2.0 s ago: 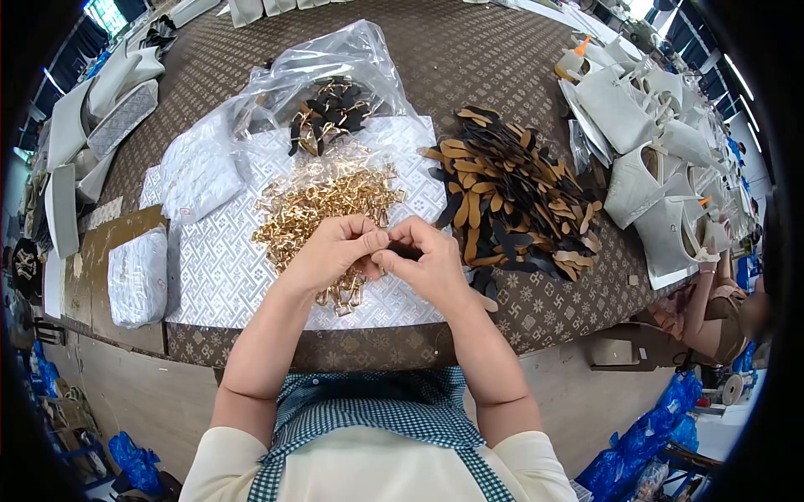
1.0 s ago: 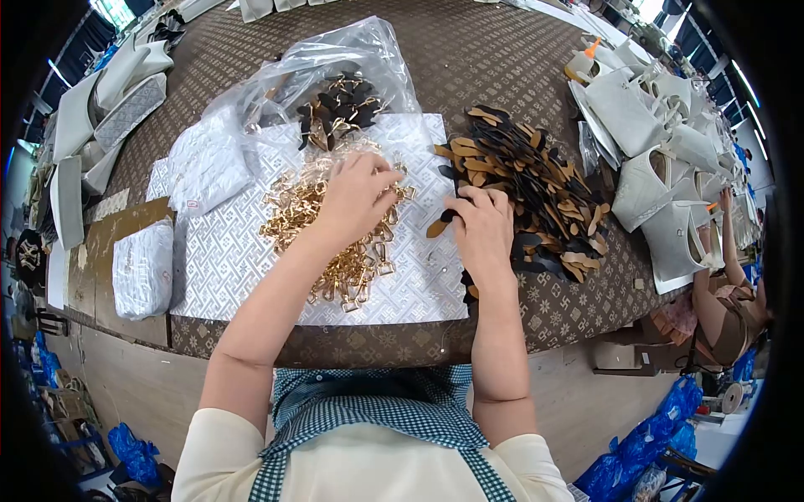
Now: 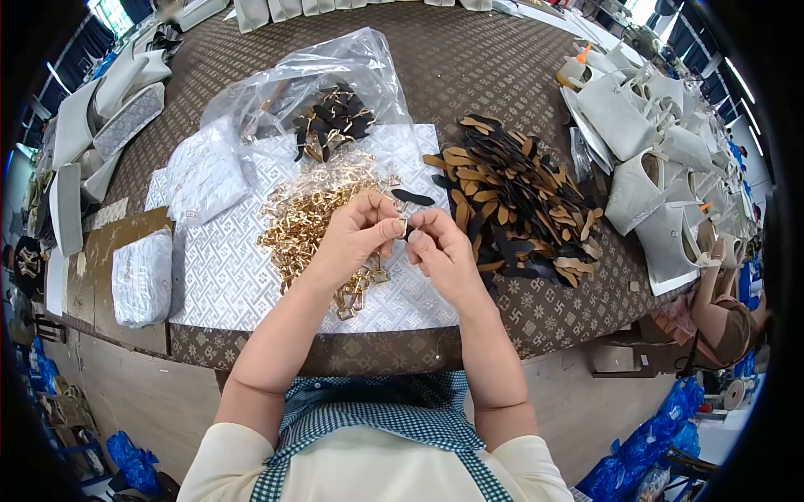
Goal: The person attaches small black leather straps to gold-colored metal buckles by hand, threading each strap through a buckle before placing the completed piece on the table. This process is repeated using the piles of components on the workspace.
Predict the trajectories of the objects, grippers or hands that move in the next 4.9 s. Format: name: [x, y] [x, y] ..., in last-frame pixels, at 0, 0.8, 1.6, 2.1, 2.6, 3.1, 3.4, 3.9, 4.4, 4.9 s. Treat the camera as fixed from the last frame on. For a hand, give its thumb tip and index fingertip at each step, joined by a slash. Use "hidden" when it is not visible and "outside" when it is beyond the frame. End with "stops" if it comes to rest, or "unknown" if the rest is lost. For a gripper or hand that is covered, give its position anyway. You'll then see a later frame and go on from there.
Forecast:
black leather strap: [410, 232] [411, 249] [331, 150] hidden hidden hidden hidden hidden hidden hidden
gold metal buckle: [402, 220] [397, 241] hidden hidden hidden hidden hidden hidden hidden hidden
black leather strap: [413, 197] [413, 197] [405, 195] [414, 218] [399, 231] [411, 238] [405, 245] [404, 243] hidden hidden
gold metal buckle: hidden hidden hidden hidden [394, 222] [396, 224] [395, 236] [402, 239] hidden hidden
left hand: [401, 222]/[392, 217] [386, 232]/[384, 239] [337, 162]/[327, 143] [396, 208]/[392, 200] [387, 217]/[393, 212] [391, 228]/[392, 229] [387, 232]/[387, 242] [381, 228]/[386, 232] [296, 141]/[279, 129] [389, 234]/[386, 224]
right hand: [412, 232]/[410, 227] [397, 251]/[408, 236] [415, 214]/[414, 190] [428, 226]/[431, 211] [413, 232]/[408, 232] [410, 240]/[411, 227] [396, 255]/[398, 232] [397, 247]/[410, 241] [471, 213]/[480, 214] [459, 219]/[465, 220]

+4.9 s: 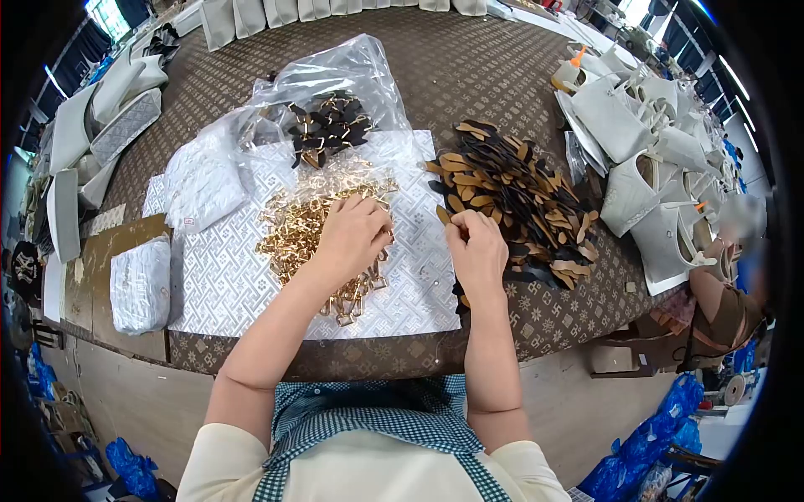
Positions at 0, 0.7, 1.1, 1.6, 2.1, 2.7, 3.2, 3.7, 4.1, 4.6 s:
black leather strap: [447, 220] [414, 237] [408, 240] [407, 249] [402, 240] hidden hidden hidden hidden hidden
gold metal buckle: hidden [376, 223] [402, 236] [395, 246] [406, 240] hidden hidden hidden hidden hidden
black leather strap: hidden hidden hidden hidden hidden [462, 232] [400, 230] [413, 231] [415, 243] [410, 249]
gold metal buckle: hidden hidden hidden hidden hidden hidden [389, 221] [399, 226] [401, 239] [402, 246]
left hand: [387, 240]/[384, 230] [367, 219]/[369, 212] [388, 235]/[392, 232] [385, 245]/[384, 248] [377, 229]/[379, 235] [380, 228]/[374, 220] [383, 211]/[381, 211] [391, 219]/[392, 222] [394, 230]/[392, 238] [388, 236]/[386, 243]
right hand: [456, 225]/[462, 225] [411, 235]/[410, 234] [410, 240]/[406, 233] [394, 256]/[397, 239] [402, 246]/[414, 226] [461, 234]/[468, 225] [407, 236]/[404, 223] [404, 238]/[408, 218] [394, 250]/[399, 227] [398, 252]/[403, 238]

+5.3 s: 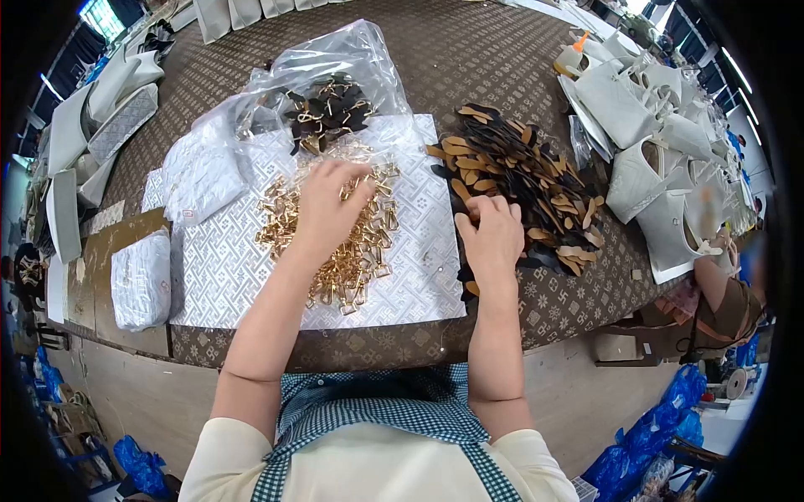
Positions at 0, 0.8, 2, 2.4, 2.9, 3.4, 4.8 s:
black leather strap: hidden [419, 219] [418, 234] [360, 151] hidden hidden hidden
gold metal buckle: hidden [410, 208] [407, 230] [369, 154] hidden hidden hidden
black leather strap: hidden hidden hidden hidden [457, 193] [410, 221] [416, 223]
gold metal buckle: hidden hidden hidden hidden hidden [390, 207] [415, 218]
left hand: [372, 189]/[365, 172] [401, 204]/[399, 207] [396, 223]/[396, 230] [341, 155]/[346, 157] [376, 211]/[367, 192] [384, 200]/[382, 203] [396, 205]/[394, 215]
right hand: [466, 216]/[475, 207] [416, 220]/[423, 209] [399, 240]/[411, 232] [449, 202]/[455, 183] [457, 205]/[461, 197] [412, 218]/[413, 213] [406, 229]/[417, 202]

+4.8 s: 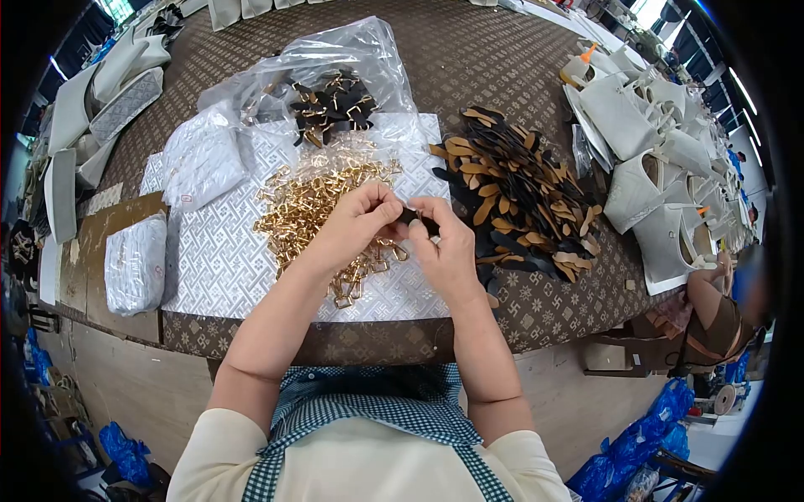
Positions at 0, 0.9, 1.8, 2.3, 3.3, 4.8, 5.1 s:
black leather strap: hidden [468, 240] [411, 248] [410, 256] hidden hidden hidden
gold metal buckle: hidden [405, 229] [392, 238] [395, 249] hidden hidden hidden
black leather strap: hidden hidden [480, 295] [480, 295] [482, 294] [428, 270] [423, 277]
gold metal buckle: hidden hidden hidden hidden [399, 218] [416, 266] [408, 268]
left hand: [398, 201]/[396, 211] [392, 232]/[384, 228] [390, 234]/[389, 232] [390, 237]/[389, 245] [397, 227]/[399, 207] [416, 259]/[413, 259] [406, 264]/[401, 266]
right hand: [407, 226]/[419, 199] [469, 236]/[476, 233] [397, 247]/[406, 234] [390, 258]/[401, 241] [479, 298]/[482, 291] [422, 267]/[421, 254] [397, 278]/[410, 259]

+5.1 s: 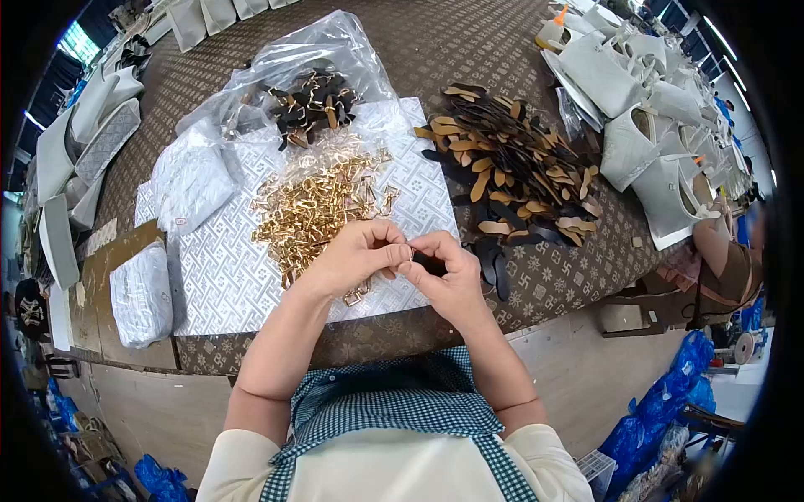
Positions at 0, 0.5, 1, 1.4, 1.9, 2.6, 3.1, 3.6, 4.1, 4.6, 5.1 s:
black leather strap: hidden hidden [489, 256] [481, 252] [418, 232] [417, 251] [416, 251] hidden hidden hidden hidden
gold metal buckle: [389, 198] [389, 198] [389, 198] [386, 200] [412, 226] [406, 246] [410, 250] hidden hidden hidden hidden
black leather strap: hidden hidden hidden hidden [501, 275] [501, 275] [501, 275] [512, 271] [466, 254] [405, 219] [405, 236]
gold metal buckle: hidden hidden hidden hidden hidden hidden hidden hidden hidden [374, 204] [398, 237]
left hand: [409, 251]/[404, 254] [404, 249]/[398, 249] [363, 177]/[353, 160] [401, 207]/[393, 198] [401, 225]/[404, 223] [395, 239]/[393, 243] [393, 234]/[389, 240] [370, 220]/[365, 207] [378, 219]/[372, 217] [355, 204]/[359, 189] [395, 232]/[394, 231]
right hand: [401, 266]/[412, 246] [406, 263]/[423, 245] [485, 259]/[494, 245] [465, 246]/[476, 244] [423, 233]/[418, 220] [392, 258]/[409, 241] [399, 257]/[421, 239] [500, 267]/[515, 261] [460, 242]/[467, 240] [408, 219]/[403, 209] [408, 235]/[400, 210]

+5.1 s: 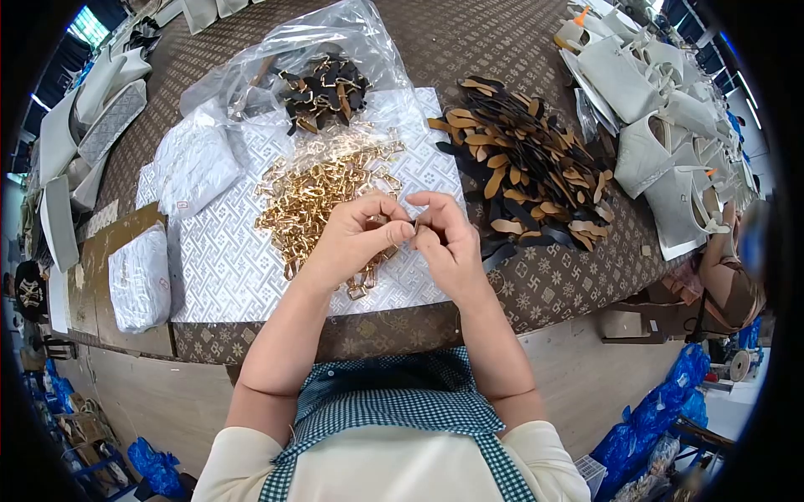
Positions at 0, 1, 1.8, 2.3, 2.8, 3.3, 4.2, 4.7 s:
black leather strap: hidden hidden [487, 246] [426, 195] [419, 213] [418, 227] hidden hidden
gold metal buckle: hidden hidden [391, 211] [387, 185] [404, 204] [403, 221] hidden hidden
left hand: [407, 226]/[406, 225] [391, 214]/[388, 218] [394, 224]/[393, 206] [396, 197]/[385, 191] [399, 207]/[391, 200] [394, 215]/[389, 217] [302, 131]/[303, 125] [384, 188]/[375, 177]
right hand: [419, 230]/[413, 203] [400, 236]/[416, 218] [485, 247]/[489, 239] [428, 195]/[430, 191] [413, 212]/[408, 198] [398, 234]/[406, 209] [460, 207]/[466, 185] [498, 254]/[501, 242]

